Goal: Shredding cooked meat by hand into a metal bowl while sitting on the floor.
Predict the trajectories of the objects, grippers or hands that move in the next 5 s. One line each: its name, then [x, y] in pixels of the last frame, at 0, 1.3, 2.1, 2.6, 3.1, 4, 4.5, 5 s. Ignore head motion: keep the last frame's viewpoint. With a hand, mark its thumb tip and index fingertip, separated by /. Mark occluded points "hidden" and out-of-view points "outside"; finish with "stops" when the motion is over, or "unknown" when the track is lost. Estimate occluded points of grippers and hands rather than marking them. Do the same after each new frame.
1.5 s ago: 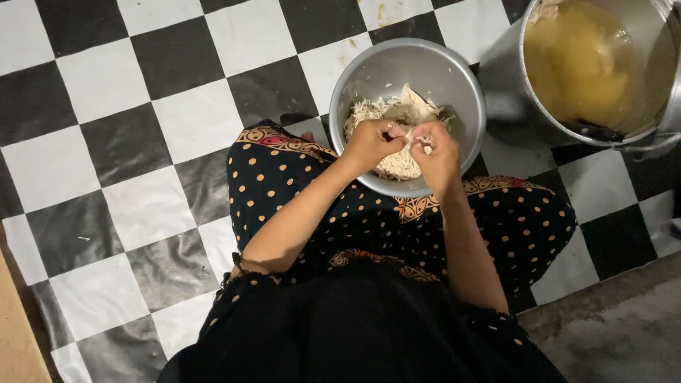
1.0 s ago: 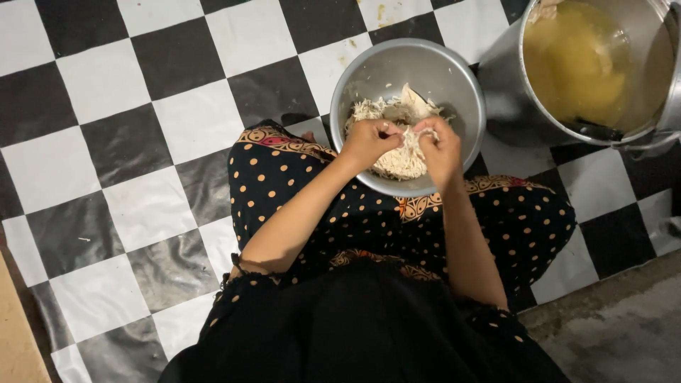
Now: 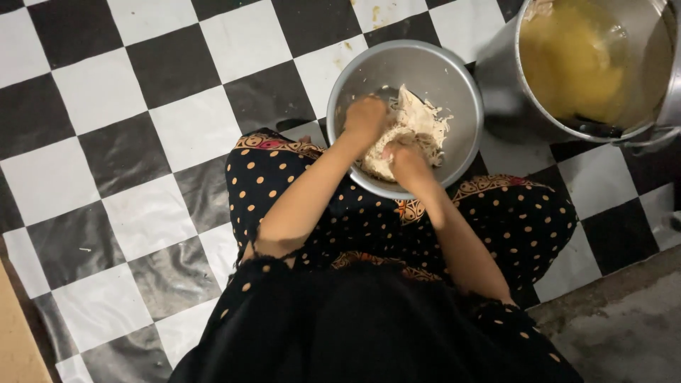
small piece of cooked chicken: hidden [400, 132] [390, 118] [406, 121] [406, 122] [412, 126] stops
left hand: [387, 125]/[383, 120] [401, 142]/[399, 113] [390, 129]/[386, 115] [405, 133]/[399, 118] [406, 134]/[400, 123] [404, 129]/[409, 126] stops
right hand: [391, 161]/[383, 152] [403, 145]/[408, 127] [436, 116]/[435, 110] [413, 127]/[421, 111] [411, 129]/[417, 115] [426, 127]/[421, 119] [422, 127]/[420, 119] [429, 131]/[422, 122]

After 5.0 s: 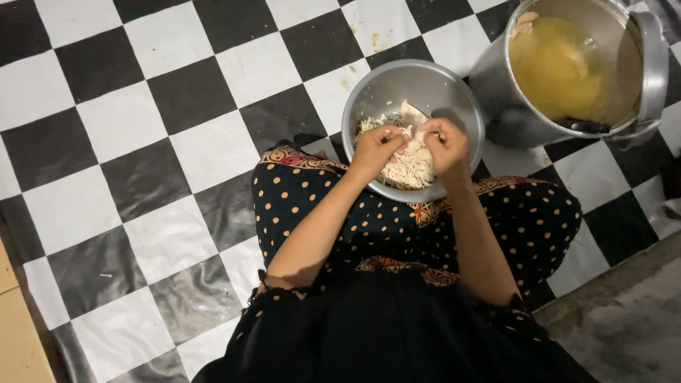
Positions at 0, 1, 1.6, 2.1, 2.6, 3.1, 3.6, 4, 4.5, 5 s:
right hand: [428, 140]/[421, 131] [413, 143]/[415, 134] [412, 146]/[412, 137] [416, 145]/[412, 139] [411, 149]/[408, 139] [424, 147]/[416, 140] [412, 147]/[411, 139] [416, 151]/[412, 143] [408, 148]/[412, 140] [410, 149]/[415, 141]

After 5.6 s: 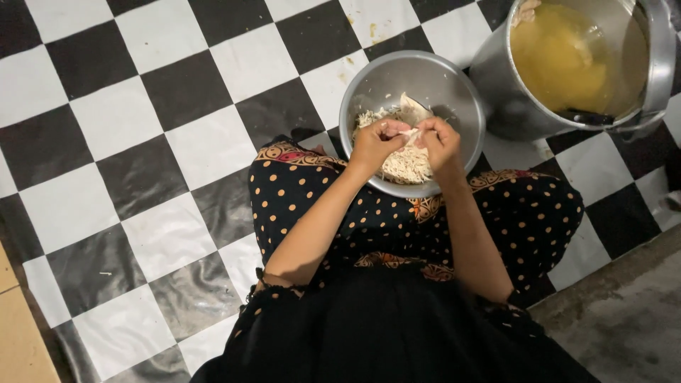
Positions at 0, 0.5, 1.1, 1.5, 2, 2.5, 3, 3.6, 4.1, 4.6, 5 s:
left hand: [406, 141]/[406, 127] [404, 141]/[406, 128] [406, 141]/[407, 129] [405, 139]/[406, 126] [405, 140]/[406, 126] [403, 139]/[403, 125] [399, 136]/[400, 116] [395, 131]/[390, 121] [374, 138]/[369, 138] [380, 132]/[379, 128] [399, 148]/[393, 143]
right hand: [422, 133]/[415, 129] [409, 142]/[413, 134] [421, 138]/[418, 133] [423, 136]/[416, 131] [409, 137]/[409, 130] [412, 133]/[409, 127] [413, 133]/[409, 127] [416, 126]/[412, 122] [397, 141]/[393, 132] [438, 109]/[431, 102] [430, 136]/[424, 128]

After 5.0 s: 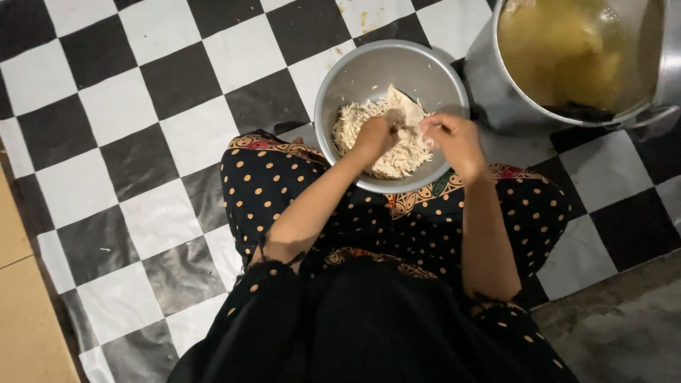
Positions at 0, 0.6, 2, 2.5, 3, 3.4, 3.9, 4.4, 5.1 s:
small piece of cooked chicken: hidden [397, 122] [385, 127] [383, 129] [385, 130] [387, 131] [386, 128] [378, 126] [390, 126]
left hand: [401, 141]/[396, 136] [387, 125]/[387, 116] [389, 138]/[382, 130] [385, 138]/[381, 137] [387, 140]/[384, 138] [387, 141]/[384, 139] [384, 136]/[381, 138] [378, 132]/[379, 123] [386, 137]/[383, 128]
right hand: [427, 129]/[422, 120] [419, 123]/[414, 113] [386, 133]/[399, 112] [393, 138]/[392, 128] [399, 137]/[396, 125] [397, 137]/[397, 126] [406, 128]/[399, 121] [399, 129]/[395, 122] [396, 131]/[397, 118]

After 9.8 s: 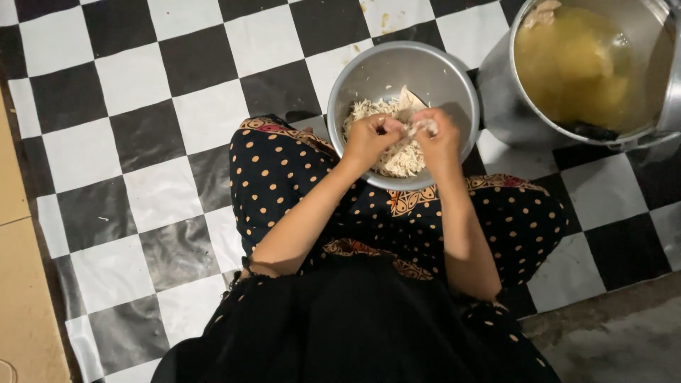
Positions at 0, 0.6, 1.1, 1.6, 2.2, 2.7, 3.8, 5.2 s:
left hand: [400, 135]/[399, 128] [399, 143]/[395, 137] [397, 139]/[397, 134] [400, 141]/[400, 133] [399, 140]/[398, 131] [401, 142]/[402, 134] [397, 144]/[400, 135] [433, 156]/[427, 153]
right hand: [419, 131]/[415, 117] [410, 144]/[411, 132] [410, 141]/[406, 130] [409, 137]/[409, 126] [425, 133]/[412, 125] [411, 142]/[407, 130] [423, 146]/[417, 136] [455, 129]/[448, 120]

